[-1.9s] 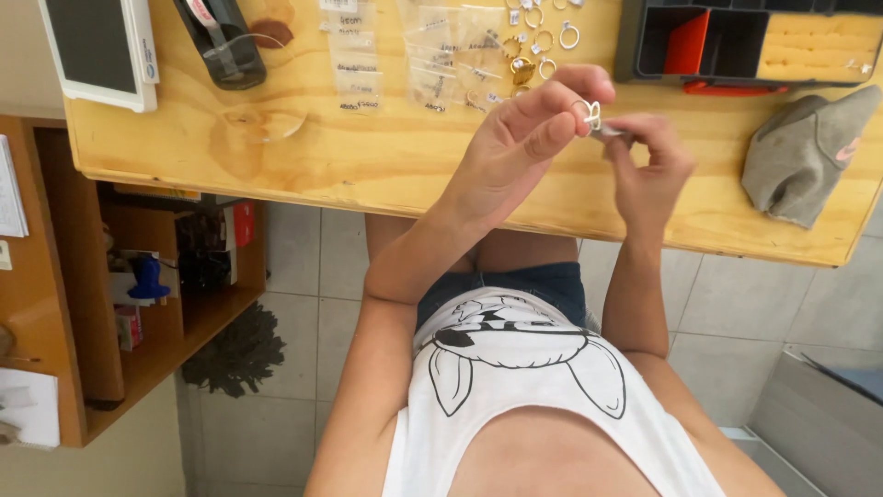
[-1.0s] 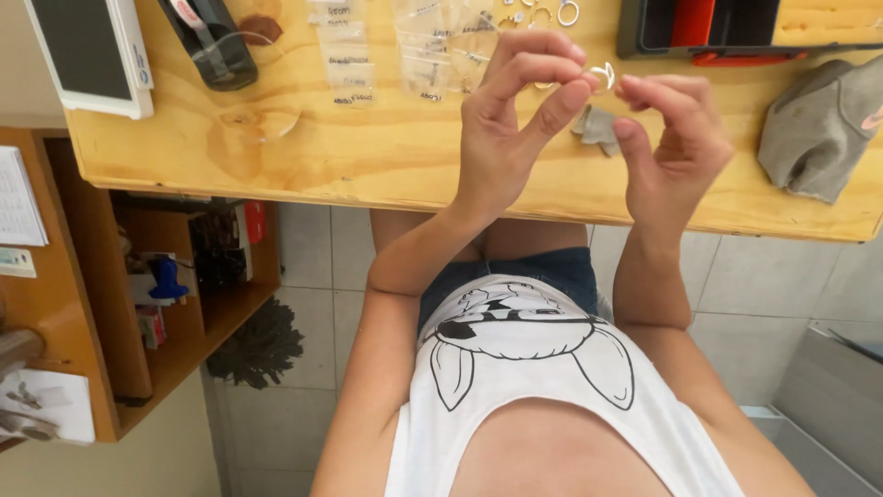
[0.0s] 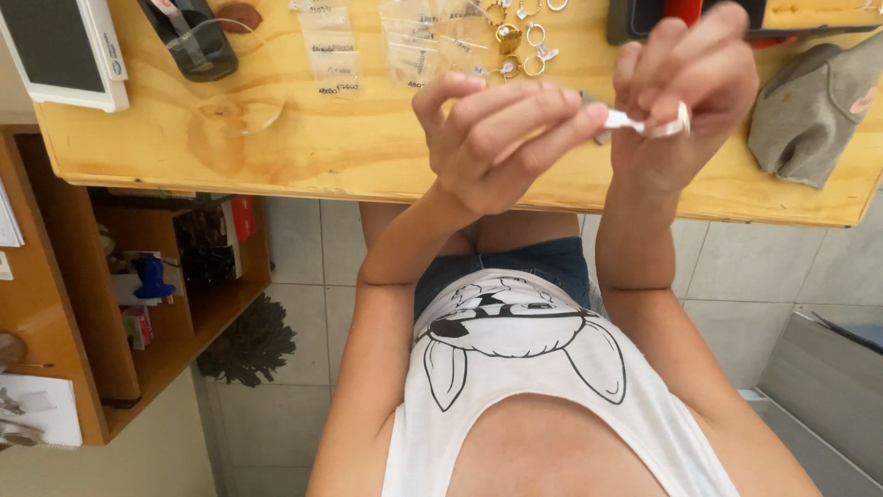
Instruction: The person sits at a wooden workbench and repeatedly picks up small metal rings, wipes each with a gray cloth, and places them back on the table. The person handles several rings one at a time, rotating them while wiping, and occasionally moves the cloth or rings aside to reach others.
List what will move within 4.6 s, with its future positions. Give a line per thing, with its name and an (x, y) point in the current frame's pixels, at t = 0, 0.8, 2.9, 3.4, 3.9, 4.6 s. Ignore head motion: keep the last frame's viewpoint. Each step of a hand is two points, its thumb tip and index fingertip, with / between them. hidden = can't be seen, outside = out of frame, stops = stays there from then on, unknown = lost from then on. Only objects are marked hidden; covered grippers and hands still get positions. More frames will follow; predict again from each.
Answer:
silver ring with white tag: (668, 123) (480, 118) (557, 83) (557, 83) (557, 83) hidden
silver ring with star ornament and tag: hidden hidden hidden hidden (745, 56) (608, 147)
left hand: (595, 101)/(599, 100) (465, 137)/(461, 120) (433, 150)/(433, 139) (448, 142)/(453, 131) (580, 147)/(584, 112) (594, 152)/(587, 141)
right hand: (660, 108)/(659, 104) (552, 142)/(564, 102) unknown

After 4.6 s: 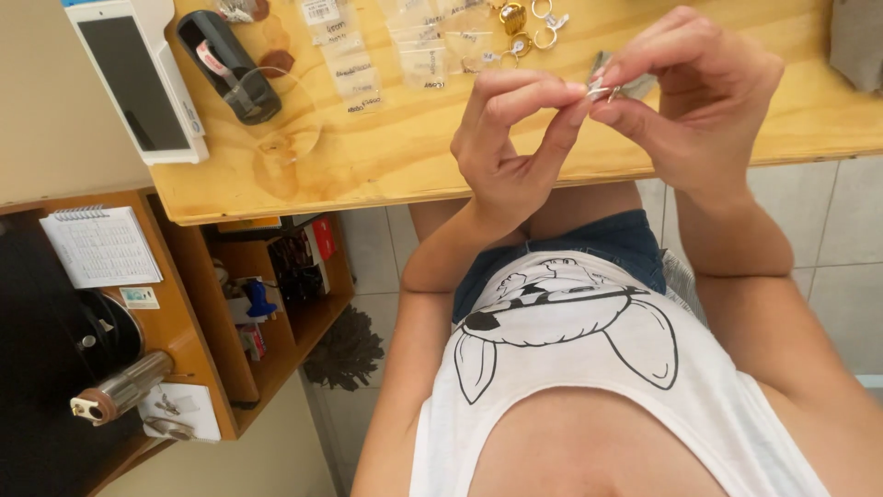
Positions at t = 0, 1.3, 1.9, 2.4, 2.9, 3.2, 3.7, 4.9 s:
small gray polishing cloth: (625, 79) (625, 79) (625, 79) (625, 79) (625, 79) (625, 79) (625, 79) (612, 66)
silver ring with star ornament and tag: (602, 92) (593, 99) (588, 120) (588, 95) (595, 69) (584, 67) (561, 71) (457, 32)
left hand: (583, 100)/(568, 89) (563, 118)/(550, 94) (557, 111)/(561, 82) (566, 100)/(562, 84) (570, 80)/(578, 66) (571, 76)/(578, 64) (542, 85)/(563, 47) (442, 41)/(451, 34)
right hand: (591, 107)/(620, 74) (589, 98)/(614, 73) (586, 121)/(605, 101) (590, 101)/(611, 80) (581, 79)/(599, 49) (581, 81)/(596, 56) (563, 83)/(572, 69) (615, 78)/(614, 57)

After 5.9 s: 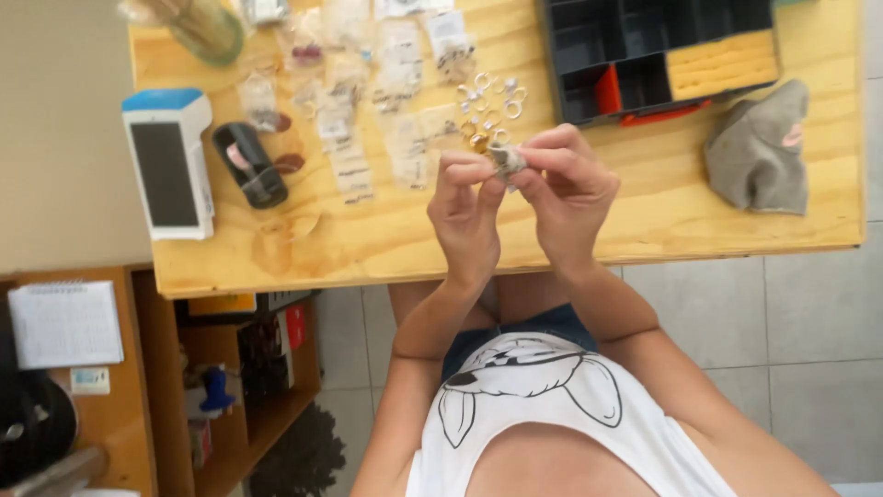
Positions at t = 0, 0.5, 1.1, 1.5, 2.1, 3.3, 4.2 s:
small gray polishing cloth: (508, 159) (532, 157) (513, 167) (509, 156) (592, 107) (573, 112) (581, 173)
silver ring with star ornament and tag: (487, 159) (517, 163) hidden hidden (499, 116) (511, 144) (511, 169)
left hand: (504, 176)/(501, 172) (516, 167)/(507, 161) (509, 171)/(501, 180) (512, 162)/(498, 178) (491, 128)/(491, 130) (506, 149)/(503, 158) (499, 176)/(494, 180)
right hand: (514, 176)/(515, 158) (541, 170)/(540, 149) (515, 182)/(516, 165) (510, 169)/(510, 150) (616, 115)/(620, 104) (590, 105)/(580, 88) (596, 171)/(587, 156)

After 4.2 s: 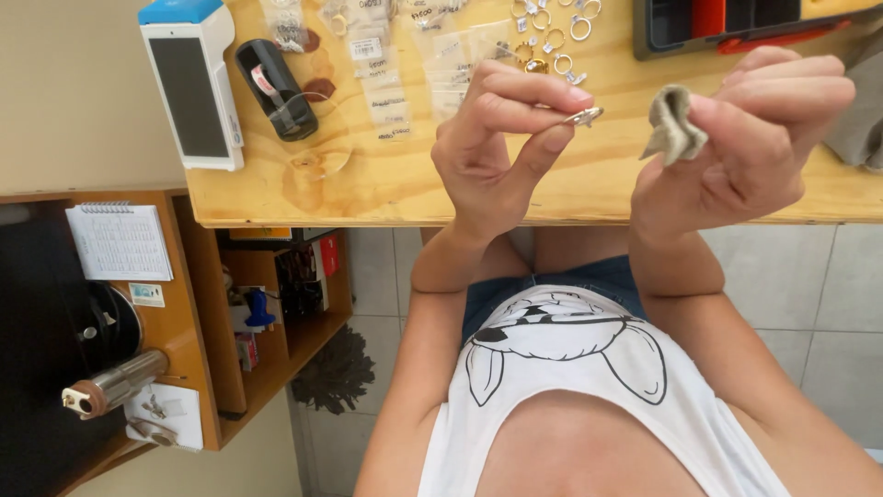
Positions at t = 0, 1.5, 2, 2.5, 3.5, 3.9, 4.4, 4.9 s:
small gray polishing cloth: (673, 126) (589, 125) (590, 132) stops
silver ring with star ornament and tag: (582, 117) hidden outside outside outside outside outside (589, 9)
left hand: (566, 127)/(558, 131) (525, 71)/(518, 76) outside outside outside outside outside outside
right hand: (699, 126)/(687, 103) (595, 121)/(601, 115) outside outside outside outside outside outside

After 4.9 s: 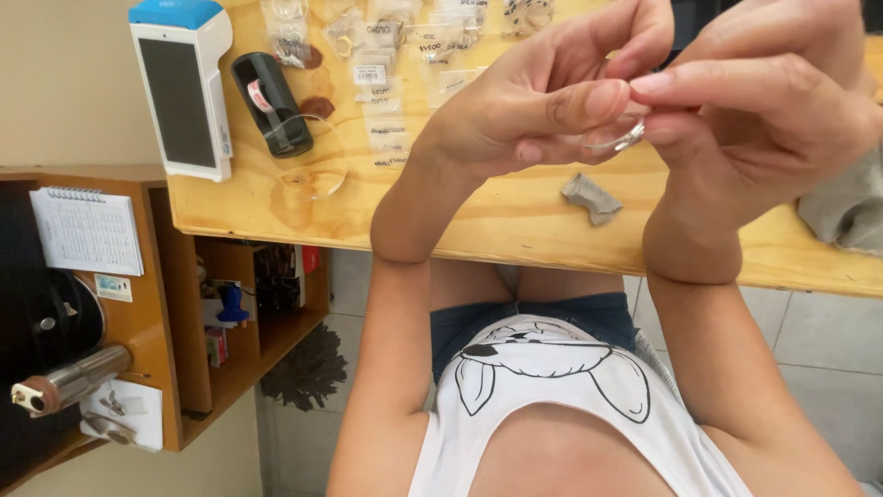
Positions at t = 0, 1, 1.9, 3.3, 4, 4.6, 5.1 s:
small gray polishing cloth: (592, 197) (592, 197) (592, 197) (624, 242) (707, 168) (648, 174) (688, 174)
silver ring with star ornament and tag: (617, 135) (668, 110) (697, 73) hidden (605, 167) hidden hidden
left hand: (619, 100)/(614, 78) (640, 107)/(642, 84) (656, 84)/(662, 84) (596, 245)/(603, 237) (593, 178)/(594, 177) unknown
right hand: (658, 108)/(651, 76) (690, 102)/(708, 86) (705, 52)/(727, 62) (640, 255)/(616, 239) (698, 147)/(695, 146) (643, 184)/(658, 171) (673, 187)/(699, 161)

